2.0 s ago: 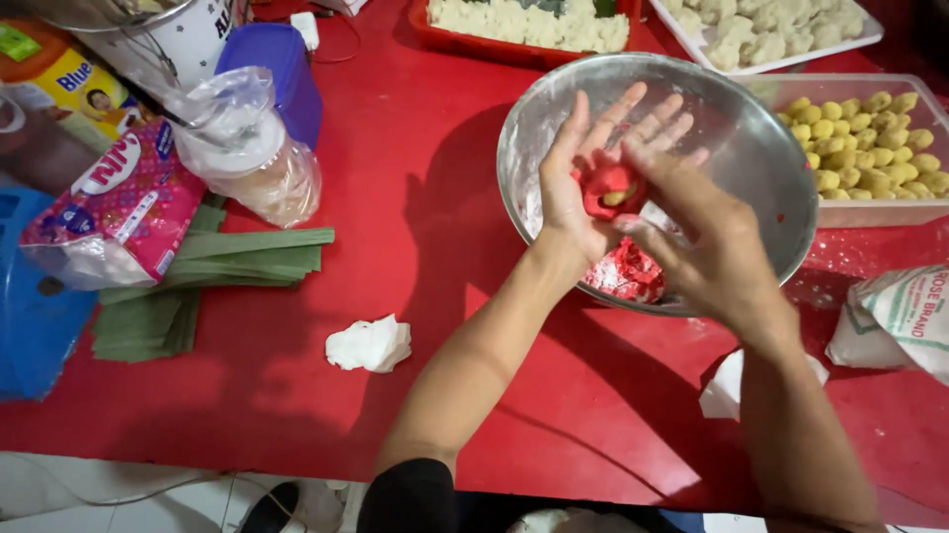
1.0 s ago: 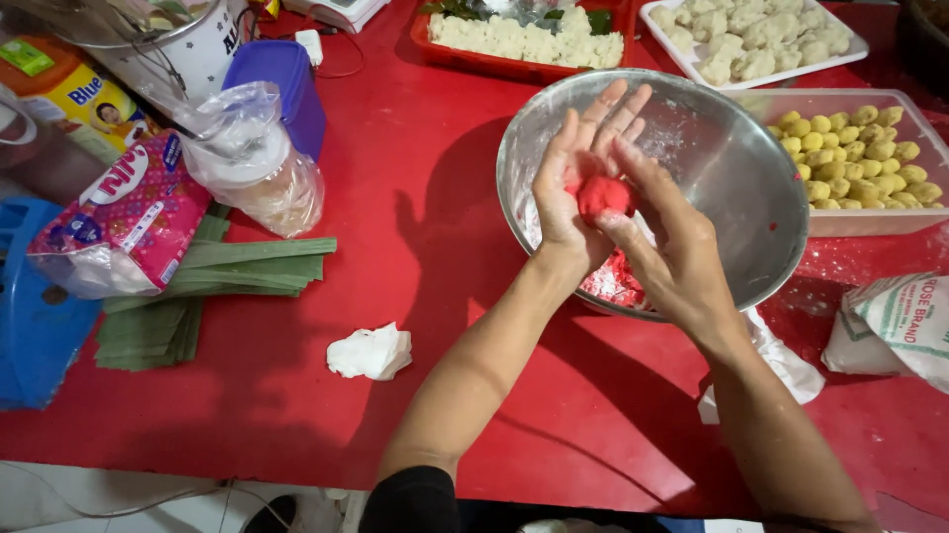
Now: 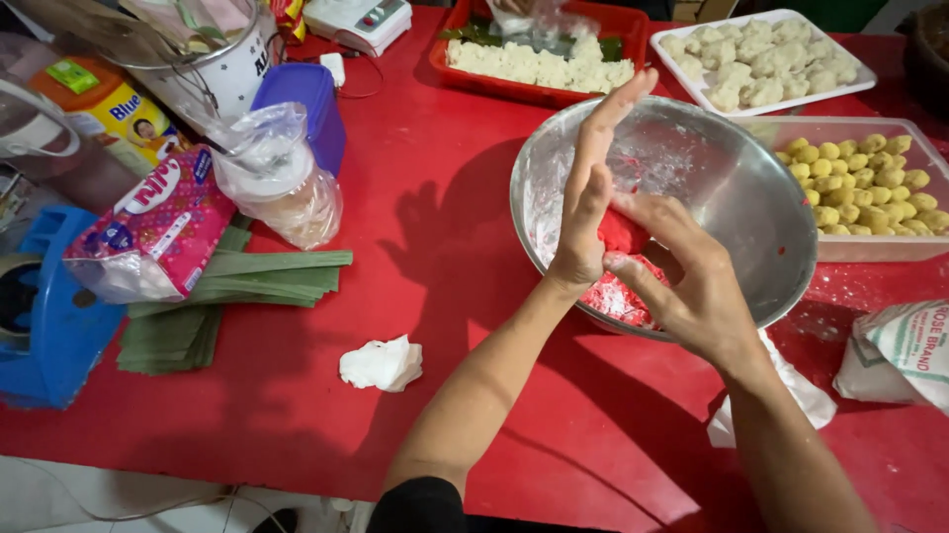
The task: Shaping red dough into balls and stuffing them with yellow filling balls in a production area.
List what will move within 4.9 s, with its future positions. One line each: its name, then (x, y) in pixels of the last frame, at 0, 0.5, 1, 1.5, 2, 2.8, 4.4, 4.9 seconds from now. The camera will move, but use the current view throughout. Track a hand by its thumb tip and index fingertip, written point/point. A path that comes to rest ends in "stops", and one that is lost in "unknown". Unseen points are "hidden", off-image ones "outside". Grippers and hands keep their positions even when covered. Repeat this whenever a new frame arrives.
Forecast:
red dough ball with yellow filling: (623, 231) (625, 234) (628, 232) (626, 237) (631, 246) (638, 256) (608, 226) (613, 217)
left hand: (603, 175)/(639, 81) (611, 167)/(635, 85) (621, 164)/(623, 85) (616, 155)/(623, 90) (610, 151)/(632, 105) (625, 144)/(659, 147) (600, 173)/(633, 171) (605, 166)/(632, 164)
right hand: (608, 265)/(613, 194) (615, 260)/(607, 222) (617, 263)/(610, 232) (612, 262)/(611, 196) (615, 275)/(608, 232) (618, 282)/(612, 236) outside unknown

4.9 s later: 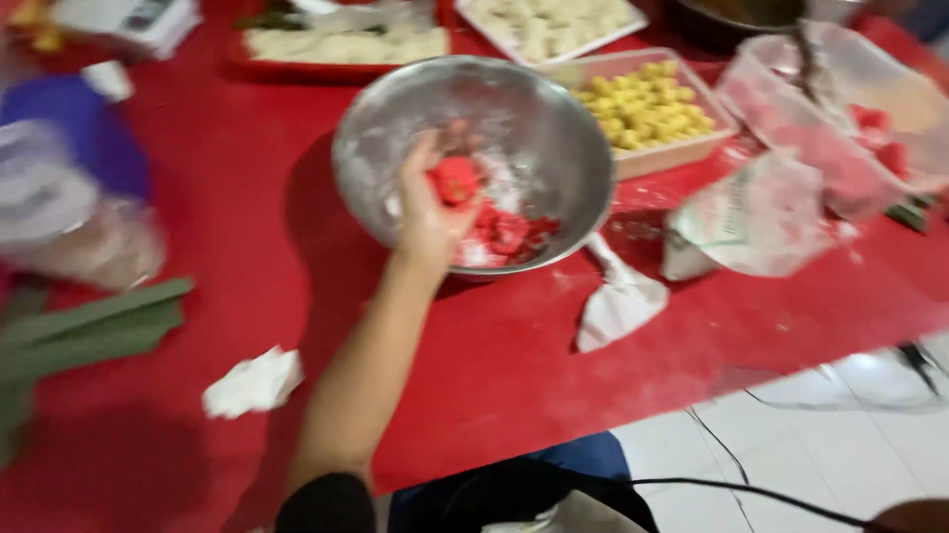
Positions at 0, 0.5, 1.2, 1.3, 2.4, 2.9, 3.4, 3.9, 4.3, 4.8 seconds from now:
left hand: (433, 134)/(457, 127) (418, 116)/(458, 108) (432, 121)/(456, 108) (437, 119)/(466, 106) (431, 115)/(459, 92) (431, 112)/(447, 82) (394, 104)/(440, 71) (392, 113)/(420, 75) (423, 108)/(448, 83) (385, 111)/(438, 82)

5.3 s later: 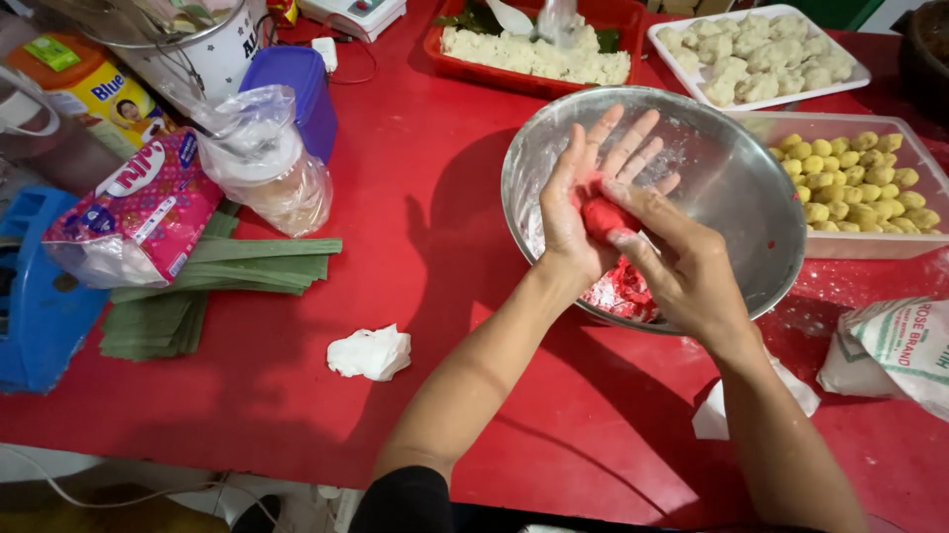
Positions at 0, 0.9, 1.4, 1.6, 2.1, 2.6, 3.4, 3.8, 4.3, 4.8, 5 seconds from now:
red dough ball with yellow filling: (607, 219) (618, 241) (621, 226) (619, 217) (622, 225) (633, 223) (651, 229) (636, 233) (650, 231) (646, 233) (637, 225)
left hand: (572, 131)/(623, 105) (582, 124)/(654, 107) (597, 131)/(667, 122) (594, 125)/(661, 114) (594, 129)/(637, 101) (578, 133)/(613, 104) (599, 152)/(655, 138) (595, 143)/(649, 121) (585, 135)/(648, 108) (575, 134)/(629, 107) (577, 130)/(629, 102)
right hand: (612, 237)/(606, 188) (606, 274)/(599, 213) (601, 257)/(610, 182) (664, 220)/(652, 152) (621, 233)/(618, 191) (657, 204)/(635, 160) (625, 215)/(628, 171) (611, 239)/(613, 173) (612, 243)/(619, 182) (630, 231)/(626, 175) (714, 198)/(694, 140)

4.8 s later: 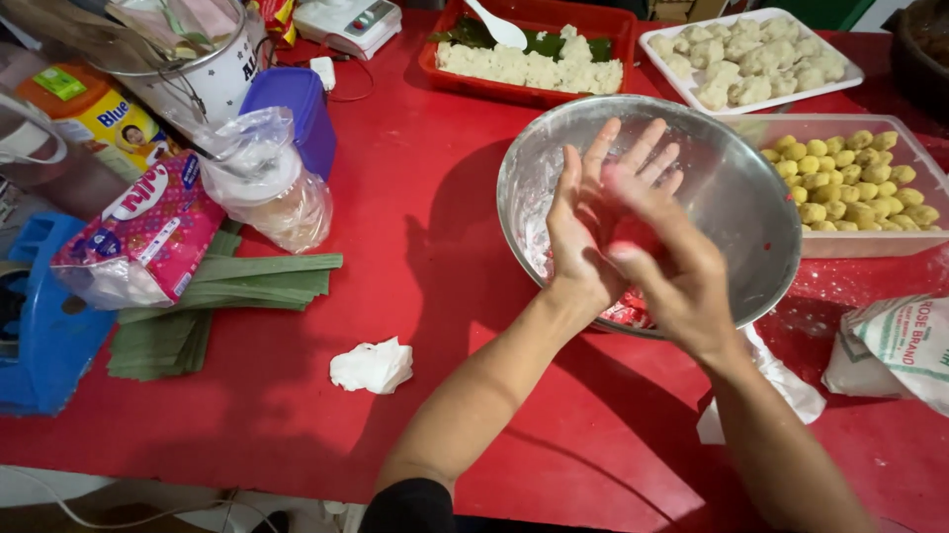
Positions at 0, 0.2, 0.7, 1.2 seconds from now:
red dough ball with yellow filling: (635, 240) (627, 233) (621, 248) (590, 214)
left hand: (561, 146)/(614, 117) (562, 142)/(614, 112) (599, 150)/(669, 133) (559, 147)/(612, 140)
right hand: (617, 240)/(612, 184) (698, 205)/(676, 148) (600, 265)/(594, 192) (668, 189)/(761, 71)

